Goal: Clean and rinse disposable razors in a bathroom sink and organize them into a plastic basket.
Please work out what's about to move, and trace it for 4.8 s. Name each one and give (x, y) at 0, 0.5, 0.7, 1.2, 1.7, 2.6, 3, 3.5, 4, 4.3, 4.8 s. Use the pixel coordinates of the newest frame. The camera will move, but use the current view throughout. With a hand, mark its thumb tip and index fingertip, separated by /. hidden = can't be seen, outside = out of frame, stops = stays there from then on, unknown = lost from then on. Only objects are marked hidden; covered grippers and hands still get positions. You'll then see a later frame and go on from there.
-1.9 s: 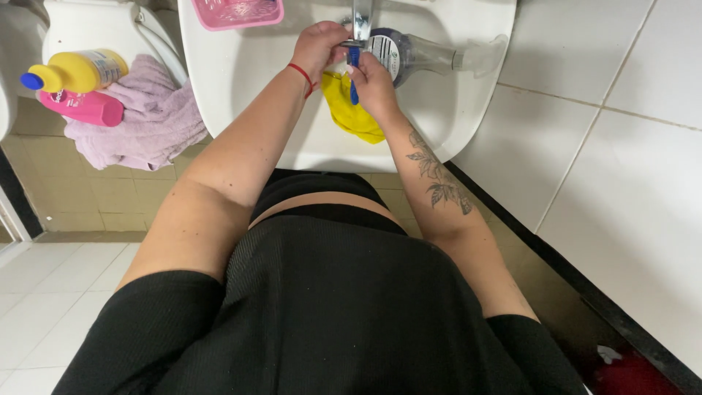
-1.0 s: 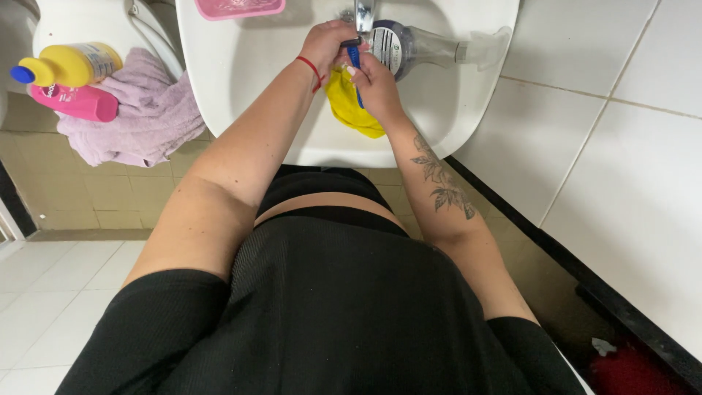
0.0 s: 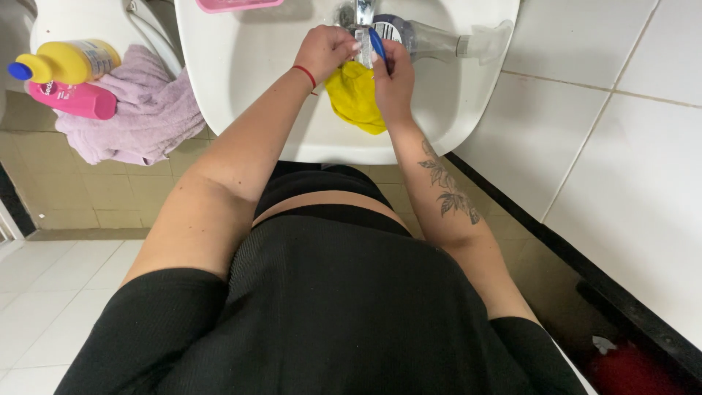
blue disposable razor: (377, 46) (369, 53) (369, 48) (361, 48) (362, 50) (361, 61) (362, 61) (367, 57) stops
left hand: (358, 42)/(353, 53) (360, 26)/(369, 21) (375, 23)/(376, 10) (353, 16)/outside (341, 15)/(342, 22) (367, 42)/(367, 22) (372, 40)/(366, 26) (365, 49)/(363, 21) (363, 28)/(366, 22) (360, 27)/(362, 16) (348, 16)/(354, 16)
right hand: (376, 56)/(376, 47) (370, 64)/(372, 58) (363, 56)/(368, 59) (357, 61)/(365, 61) (358, 61)/(364, 57) (360, 84)/(366, 58) (360, 90)/(366, 82) (363, 81)/(374, 83) (349, 88)/(360, 81) (355, 84)/(368, 87) (366, 82)/(377, 79)

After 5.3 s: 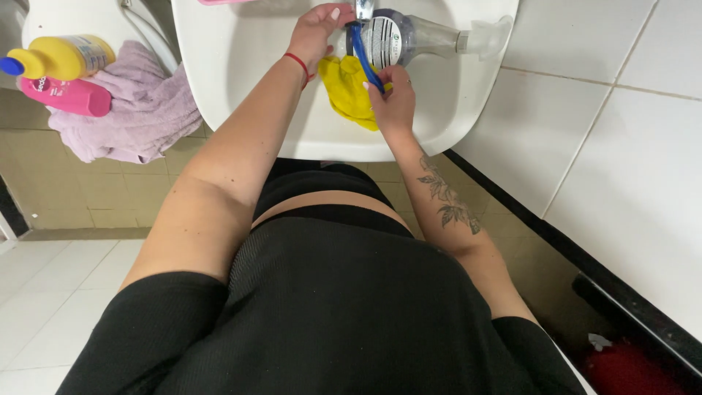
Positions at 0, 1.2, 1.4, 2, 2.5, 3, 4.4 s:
blue disposable razor: (363, 55) (366, 92) (372, 94) (365, 89) (362, 89) (363, 64) (352, 51)
left hand: (337, 11)/(351, 11) (314, 66)/(310, 68) (318, 62)/(319, 61) (357, 79)/(353, 68) (348, 70)/(346, 59) (357, 41)/(355, 28) (344, 17)/(352, 13)
right hand: (369, 85)/(381, 78) (373, 117)/(354, 110) (377, 117)/(354, 107) (375, 110)/(356, 101) (369, 115)/(348, 105) (355, 86)/(347, 84) (352, 25)/(348, 29)

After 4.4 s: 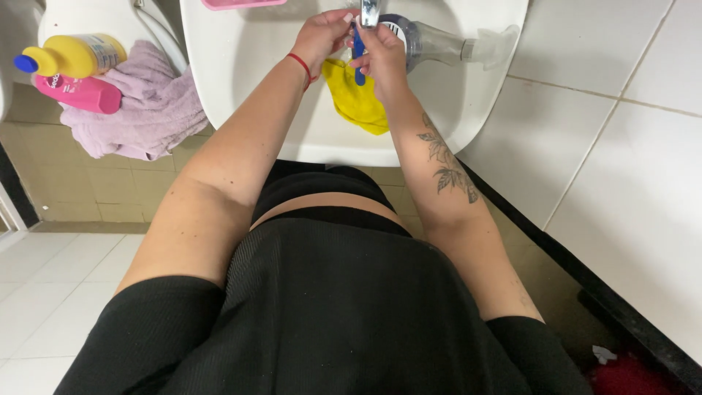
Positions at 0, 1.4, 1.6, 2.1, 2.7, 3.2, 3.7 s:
left hand: (352, 15)/(361, 12) (332, 26)/(340, 24) (337, 37)/(340, 16) (363, 26)/(369, 18) (359, 11)/(360, 7) (363, 26)/(364, 17) (324, 43)/(318, 44)
right hand: (359, 24)/(356, 27) (377, 9)/(356, 20) (375, 18)/(351, 28) (383, 21)/(378, 26) (348, 45)/(351, 38) (348, 51)/(348, 61) (363, 78)/(372, 75)

